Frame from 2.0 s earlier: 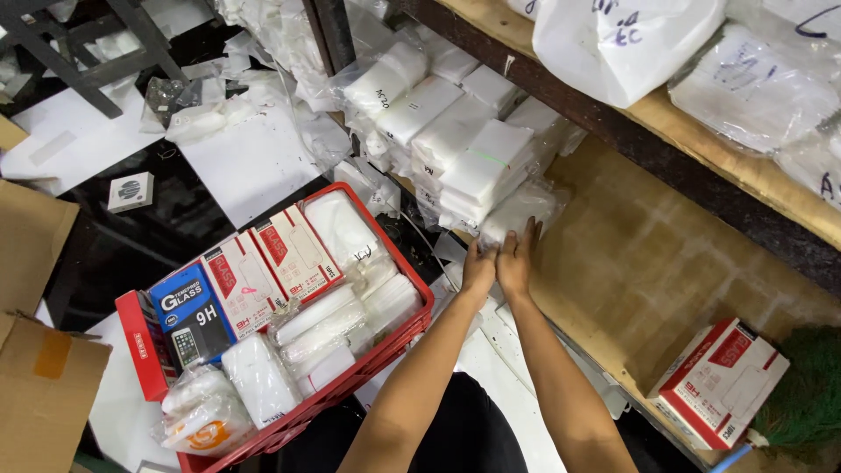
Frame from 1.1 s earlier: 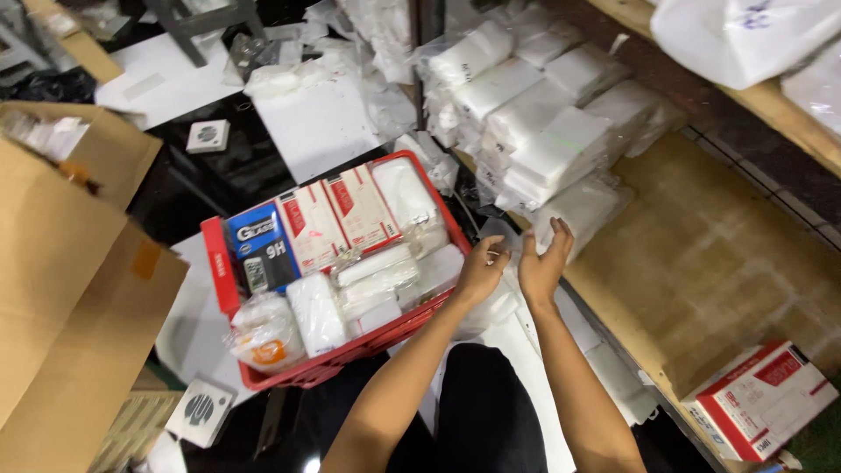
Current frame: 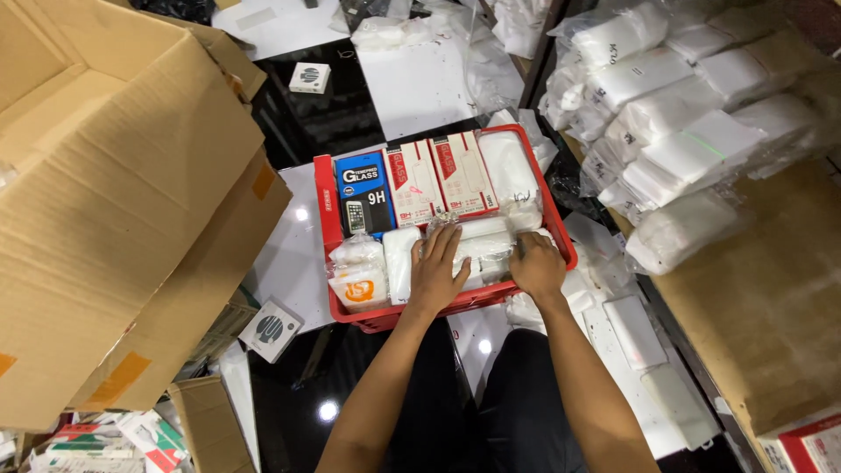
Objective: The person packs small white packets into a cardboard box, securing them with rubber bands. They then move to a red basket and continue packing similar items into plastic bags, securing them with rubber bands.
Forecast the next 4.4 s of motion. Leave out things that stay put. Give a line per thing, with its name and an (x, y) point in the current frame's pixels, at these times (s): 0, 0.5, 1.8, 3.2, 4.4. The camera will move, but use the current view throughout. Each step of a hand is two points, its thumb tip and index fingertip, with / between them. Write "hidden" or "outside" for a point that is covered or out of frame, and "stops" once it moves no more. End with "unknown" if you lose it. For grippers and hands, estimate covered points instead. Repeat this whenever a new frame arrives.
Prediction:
clear plastic bag of white packets: (681, 231) (681, 231) (698, 239) (455, 259) (444, 251)
left hand: (468, 259)/(462, 228) (476, 257)/(468, 228) (699, 250)/(662, 235) (466, 265)/(437, 209) (422, 232)/(422, 225)
right hand: (516, 253)/(520, 242) (521, 251)/(524, 239) (756, 251)/(757, 246) (486, 226)/(482, 204) (474, 232)/(491, 223)

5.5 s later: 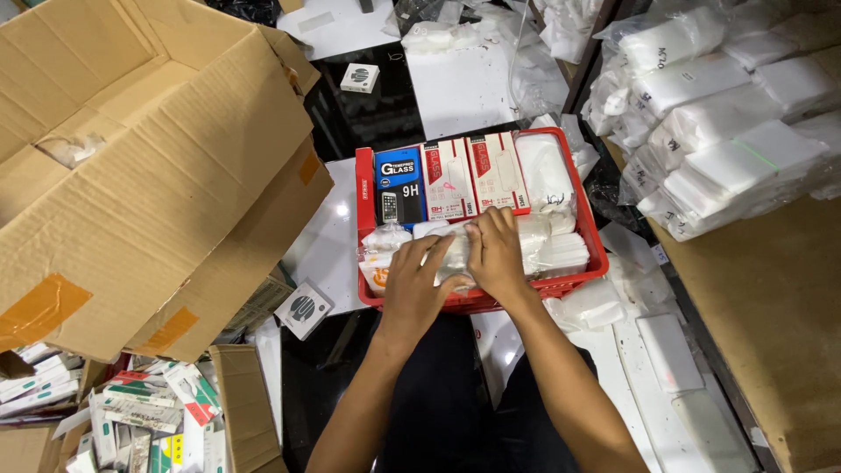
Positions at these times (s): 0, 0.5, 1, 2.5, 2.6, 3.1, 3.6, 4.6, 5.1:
clear plastic bag of white packets: (449, 255) (459, 260) (456, 271) (458, 261) (458, 260) (459, 250) (478, 247) stops
pink rubber band: (447, 185) (447, 185) (447, 185) hidden hidden (476, 184) (476, 215) stops
left hand: (469, 275)/(452, 237) (439, 258)/(433, 239) (458, 267)/(458, 259) (480, 284)/(451, 257) (480, 283)/(449, 259) (472, 257)/(459, 241) (481, 224)/(471, 219) (464, 219)/(466, 218) (468, 221)/(470, 217)
right hand: (470, 224)/(470, 235) (480, 260)/(480, 232) (463, 274)/(459, 255) (452, 191)/(457, 183) (450, 189)/(454, 182) (472, 189)/(467, 179) (472, 217)/(479, 215) (468, 227)/(476, 221) (476, 221)/(479, 219)

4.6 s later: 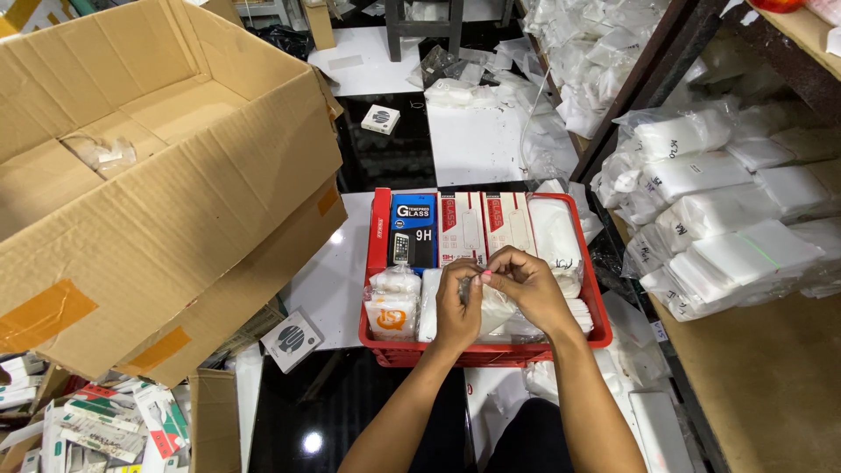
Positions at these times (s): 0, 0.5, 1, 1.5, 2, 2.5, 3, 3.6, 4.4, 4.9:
clear plastic bag of white packets: (493, 307) (490, 308) (492, 305) (487, 313) (483, 319) (475, 311) (466, 314) (458, 314) (478, 316) (483, 321)
pink rubber band: (485, 275) (486, 277) (495, 278) (502, 303) (497, 306) hidden hidden hidden hidden hidden
left hand: (479, 275)/(480, 275) (481, 278)/(484, 275) (464, 291)/(459, 298) (497, 305)/(467, 307) (480, 302)/(475, 303) (466, 297)/(455, 292) (474, 309)/(460, 298) (432, 280)/(436, 293) (498, 347)/(473, 290) (462, 318)/(470, 329)
right hand: (482, 284)/(490, 279) (491, 280)/(495, 278) (539, 262)/(549, 262) (527, 301)/(524, 307) (501, 313)/(492, 283) (474, 333)/(467, 279) (468, 333)/(470, 284) (466, 335)/(458, 287) (506, 329)/(480, 267) (520, 325)/(501, 292)

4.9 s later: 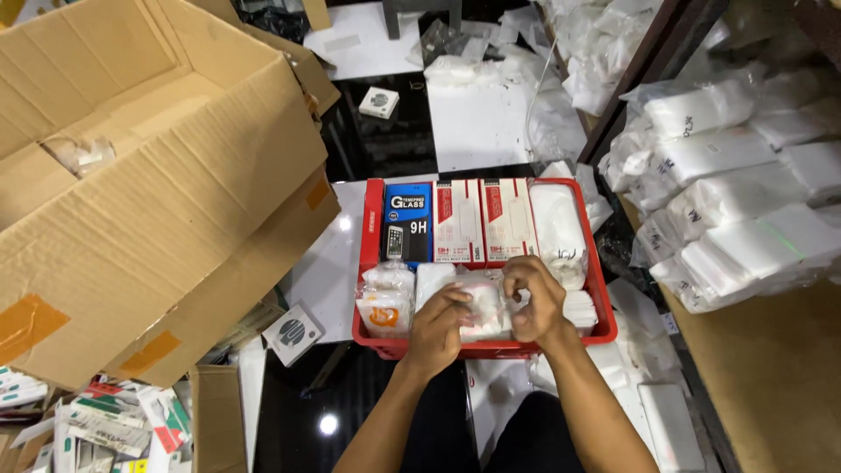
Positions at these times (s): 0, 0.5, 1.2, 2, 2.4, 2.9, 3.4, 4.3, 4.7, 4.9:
clear plastic bag of white packets: (484, 305) (478, 297) (464, 294) (467, 297) (469, 336) (478, 347) stops
left hand: (462, 302)/(470, 314) (468, 273)/(469, 282) (445, 278)/(457, 275) (456, 274)/(459, 280) (468, 372)/(470, 372) (491, 393)/(487, 394) (492, 395)/(488, 399) stops
right hand: (521, 310)/(503, 275) (498, 315)/(506, 318) (499, 316)/(484, 321) (492, 322)/(487, 314) (458, 376)/(495, 314) (482, 344)/(475, 340) (479, 344)/(480, 340) (480, 346)/(481, 345) (481, 342)/(489, 348) (488, 344)/(484, 340)

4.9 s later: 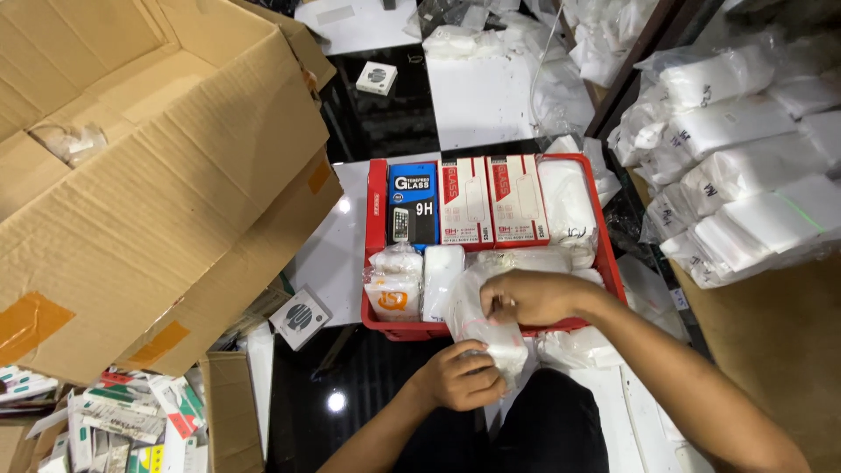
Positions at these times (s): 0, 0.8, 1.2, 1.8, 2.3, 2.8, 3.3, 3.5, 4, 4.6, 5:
clear plastic bag of white packets: (489, 328) (484, 328) (485, 329) (474, 289) (480, 280) (498, 306) (695, 339) (800, 377) (817, 308) (806, 285) (788, 289)
left hand: (506, 379)/(501, 379) (511, 378)/(504, 376) (509, 380)/(500, 382) (447, 282)/(460, 291) (458, 219)/(463, 239) (492, 226)/(490, 224) (675, 337)/(653, 293) (755, 385)/(731, 347) (782, 336)/(735, 307) (756, 299)/(730, 280) (627, 252)/(622, 230)
right hand: (499, 323)/(495, 319) (501, 322)/(502, 326) (493, 320)/(481, 316) (493, 262)/(488, 253) (455, 302)/(496, 234) (483, 316)/(519, 263) (683, 342)/(704, 329) (779, 378)/(818, 381) (799, 321)/(801, 331) (755, 298)/(795, 305) (633, 254)/(645, 245)

